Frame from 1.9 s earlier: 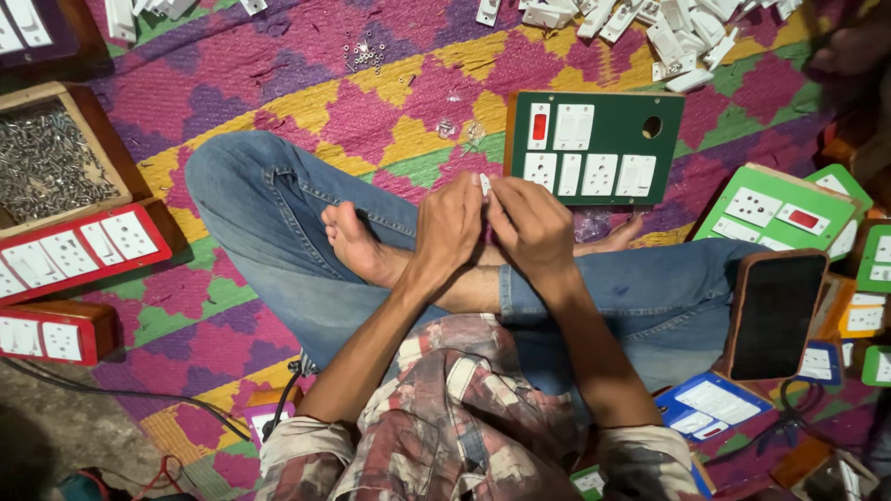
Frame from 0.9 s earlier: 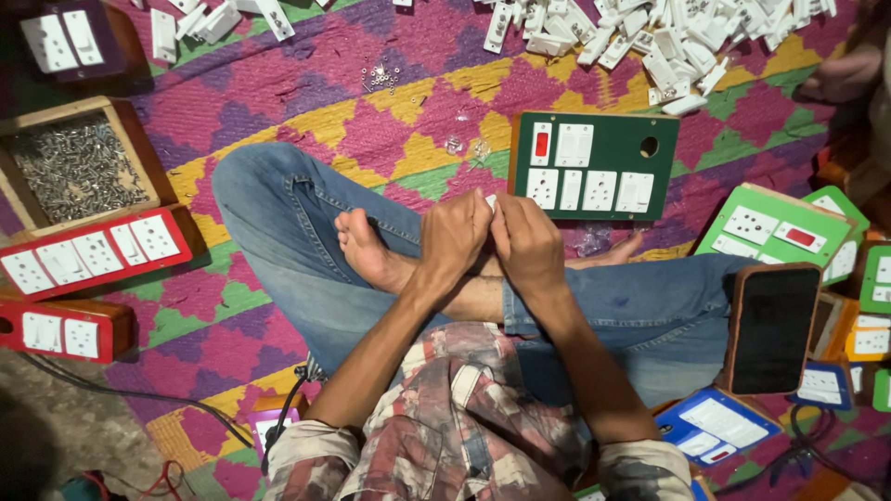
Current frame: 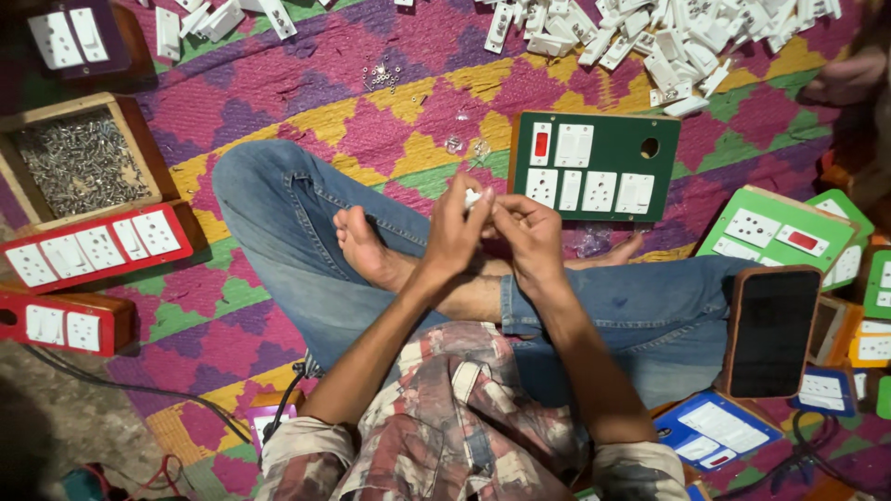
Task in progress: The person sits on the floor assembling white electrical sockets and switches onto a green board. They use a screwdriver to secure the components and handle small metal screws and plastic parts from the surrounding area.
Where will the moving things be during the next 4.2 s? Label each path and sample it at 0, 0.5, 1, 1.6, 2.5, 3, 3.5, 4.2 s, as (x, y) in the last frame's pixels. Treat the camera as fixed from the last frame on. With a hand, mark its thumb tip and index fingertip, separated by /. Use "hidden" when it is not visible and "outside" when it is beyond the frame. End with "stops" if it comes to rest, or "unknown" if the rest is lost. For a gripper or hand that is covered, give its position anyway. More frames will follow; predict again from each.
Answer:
white switch module: (473, 199) (429, 194) (449, 191) (475, 192) (476, 175) (419, 153) (393, 161) (470, 185)
clear plastic wrapper: hidden hidden hidden (476, 196) (486, 192) (476, 172) (481, 149) (537, 204)
left hand: (491, 189)/(482, 196) (416, 151)/(423, 178) (433, 157)/(466, 157) (459, 179)/(485, 176) (461, 170)/(492, 160) (408, 153)/(428, 139) (375, 164)/(385, 149) (449, 168)/(469, 179)
right hand: (495, 207)/(489, 198) (471, 250)/(468, 249) (564, 186)/(610, 150) (482, 210)/(491, 191) (509, 192)/(505, 181) (493, 184)/(495, 167) (466, 129)/(491, 134) (520, 181)/(512, 180)

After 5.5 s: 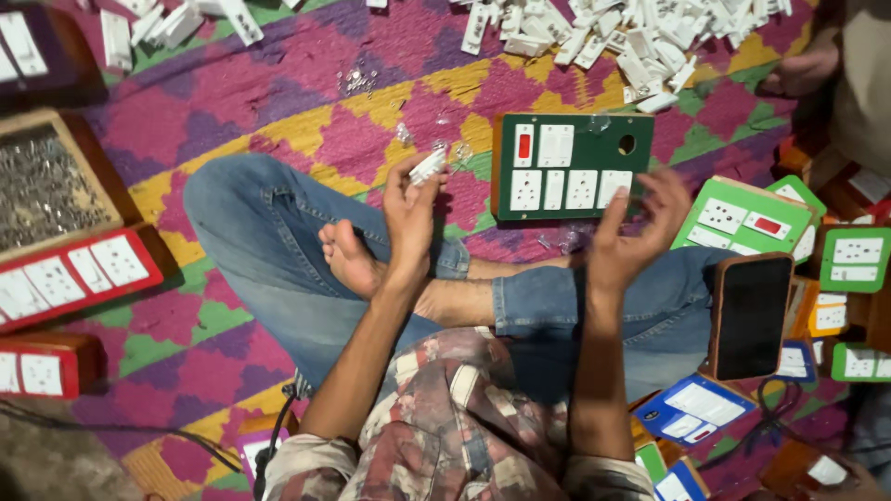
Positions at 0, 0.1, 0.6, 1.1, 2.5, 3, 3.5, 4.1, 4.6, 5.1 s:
white switch module: (427, 167) (414, 162) (390, 142) stops
yellow-handled screwdriver: hidden hidden hidden hidden outside outside (168, 420) (169, 381) (202, 340) (584, 241)
left hand: (434, 177)/(425, 157) (423, 174)/(409, 155) (422, 167)/(383, 142) (444, 233)/(420, 213) outside (166, 498)/outside (96, 364)/(59, 355) (146, 398)/(144, 404) (201, 362)/(202, 343) (436, 214)/(417, 184)
right hand: (623, 188)/(641, 176) (589, 201)/(601, 191) (663, 299)/(689, 294) (776, 346)/(793, 341) unknown

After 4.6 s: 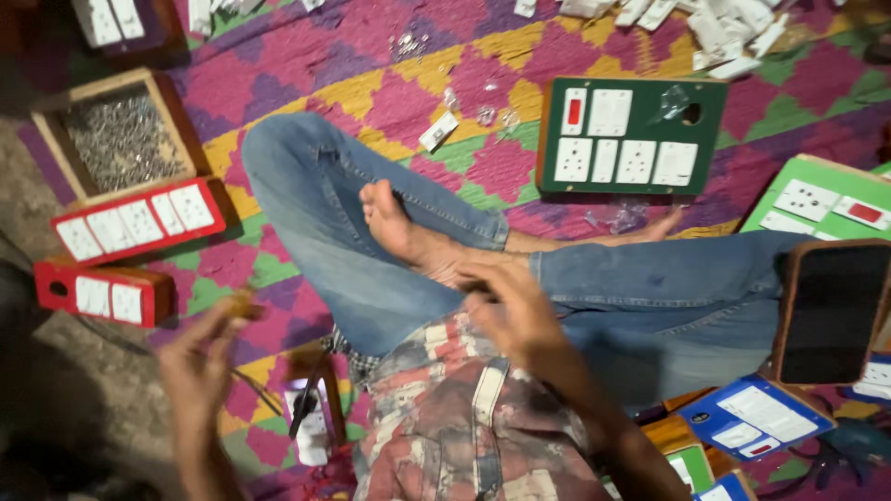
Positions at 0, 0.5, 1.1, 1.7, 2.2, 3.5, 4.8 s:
white switch module: (439, 132) (439, 132) (539, 36) hidden hidden hidden hidden
white switch module: hidden hidden hidden hidden hidden (552, 62) (521, 156)
yellow-handled screwdriver: (245, 299) (627, 243) (642, 216) (643, 192) (603, 186) (605, 168) (554, 185)
left hand: (242, 321)/(245, 304) (473, 204)/(457, 172) (535, 68)/(516, 55) (610, 38)/(598, 30) outside (576, 77)/(577, 28) (526, 152)/(531, 147)
right hand: (471, 305)/(466, 273) (607, 235)/(593, 228) (626, 211)/(609, 206) (638, 188)/(615, 206) (599, 185)/(573, 184) (595, 179)/(584, 159) (555, 195)/(560, 172)

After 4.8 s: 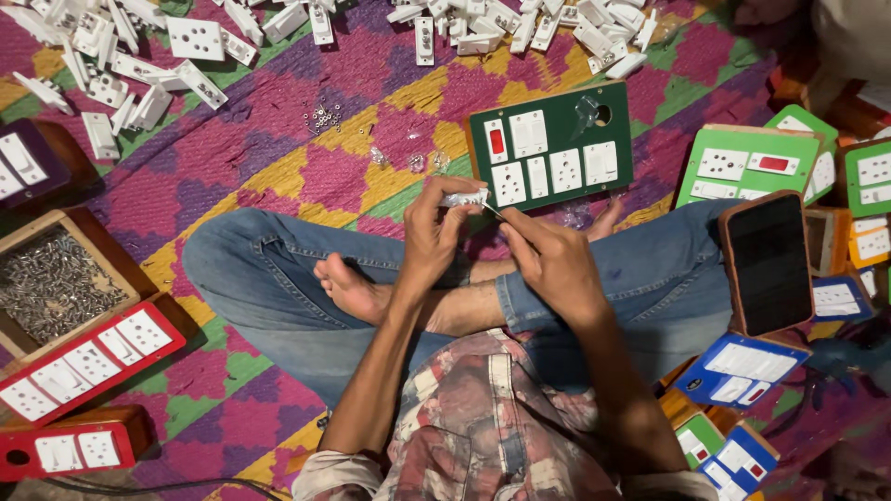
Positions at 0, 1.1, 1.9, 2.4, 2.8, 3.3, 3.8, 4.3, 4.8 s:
yellow-handled screwdriver: (501, 218) (496, 234) (509, 222) (480, 254) (483, 231) (491, 243) (471, 221) (475, 225) (478, 229)
left hand: (467, 195)/(471, 188) (442, 182)/(447, 196) (448, 175)/(457, 197) (432, 185)/(464, 193) (421, 188)/(472, 188) (436, 182)/(464, 183) (462, 191)/(455, 192) (485, 192)/(459, 196) (478, 190)/(462, 199)
right hand: (505, 229)/(504, 207) (480, 228)/(495, 219) (509, 221)/(511, 214) (484, 233)/(469, 223) (479, 235)/(477, 213) (481, 230)/(478, 209) (478, 235)/(475, 214) (472, 236)/(471, 215) (475, 225)/(472, 212)

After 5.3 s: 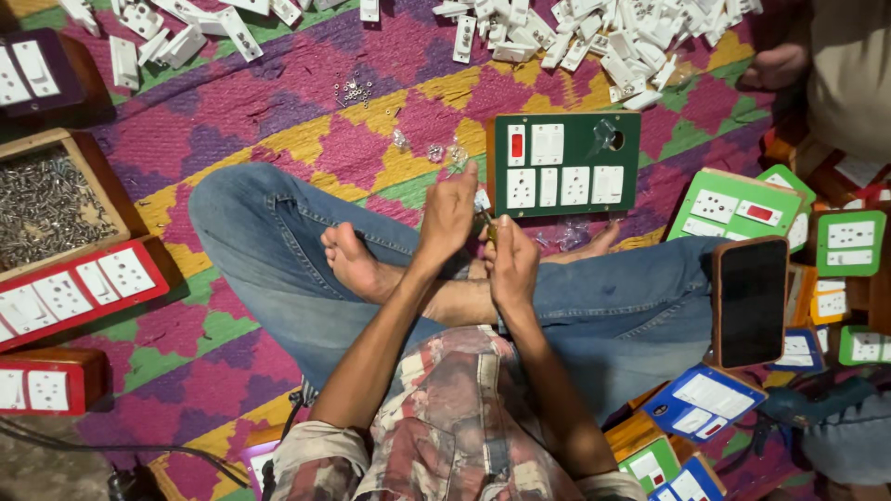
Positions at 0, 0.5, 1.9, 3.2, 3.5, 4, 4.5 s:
white switch module: (482, 200) (473, 214) (507, 202) (492, 196) (494, 191) (489, 222) (462, 203)
yellow-handled screwdriver: (491, 230) (504, 245) (532, 224) (541, 225) (532, 221) (518, 231) (514, 240)
clear plastic wrapper: hidden hidden hidden (492, 197) (495, 197) (489, 226) (463, 203)
left hand: (473, 168)/(466, 207) (475, 173)/(475, 227) (480, 193)/(502, 199) (482, 184)/(509, 184) (497, 196)/(514, 179) (489, 188)/(497, 211) (453, 161)/(470, 203)
right hand: (507, 220)/(485, 240) (519, 227)/(501, 246) (503, 205)/(508, 194) (513, 208)/(510, 186) (503, 214)/(505, 185) (492, 224)/(497, 211) (481, 231)/(489, 231)

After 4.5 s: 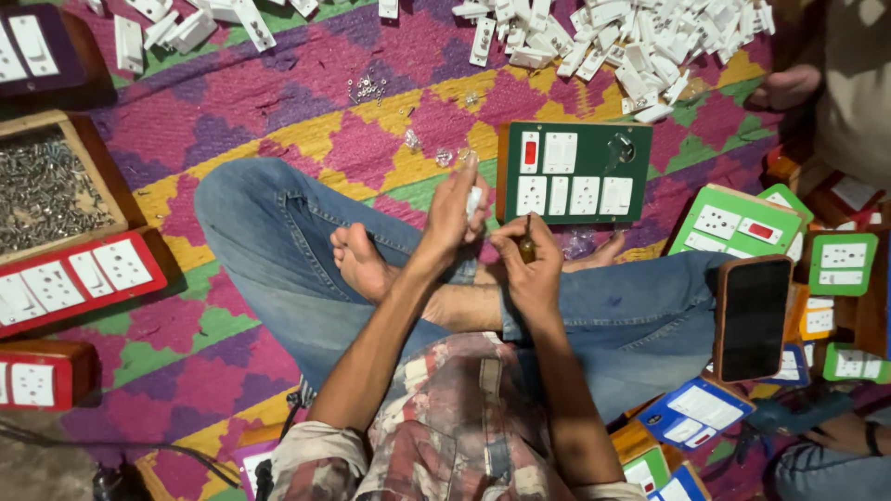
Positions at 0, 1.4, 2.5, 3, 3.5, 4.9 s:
white switch module: (473, 203) (489, 225) (459, 203) (462, 190) (487, 199) (486, 205)
yellow-handled screwdriver: (526, 244) (548, 219) (524, 256) (548, 262) (516, 231) (517, 222)
clear plastic wrapper: (475, 203) (509, 216) (478, 232) (526, 240) hidden hidden
left hand: (466, 161)/(481, 203) (496, 184)/(507, 217) (443, 161)/(466, 196) (431, 159)/(464, 186) (484, 182)/(499, 195) (488, 201)/(489, 202)
right hand: (493, 233)/(501, 234) (530, 209)/(516, 212) (502, 242)/(505, 244) (516, 244)/(533, 253) (490, 220)/(488, 215) (501, 211)/(501, 215)

